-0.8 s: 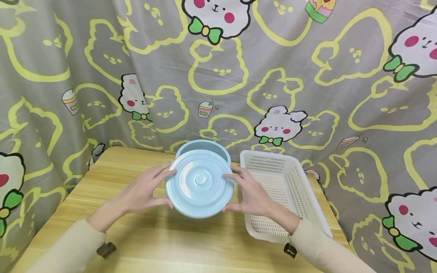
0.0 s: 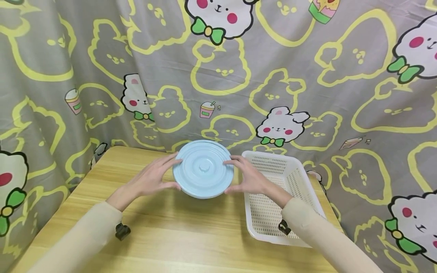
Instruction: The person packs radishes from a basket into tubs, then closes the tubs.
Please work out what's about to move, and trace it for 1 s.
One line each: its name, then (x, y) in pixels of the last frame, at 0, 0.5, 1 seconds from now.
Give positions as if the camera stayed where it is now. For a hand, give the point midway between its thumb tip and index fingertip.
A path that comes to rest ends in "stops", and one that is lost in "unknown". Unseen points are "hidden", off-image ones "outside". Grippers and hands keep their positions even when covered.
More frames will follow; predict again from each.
light blue round lid: (203, 168) (204, 163) (205, 160)
left hand: (180, 175) (182, 169) (183, 165)
right hand: (224, 178) (224, 172) (225, 168)

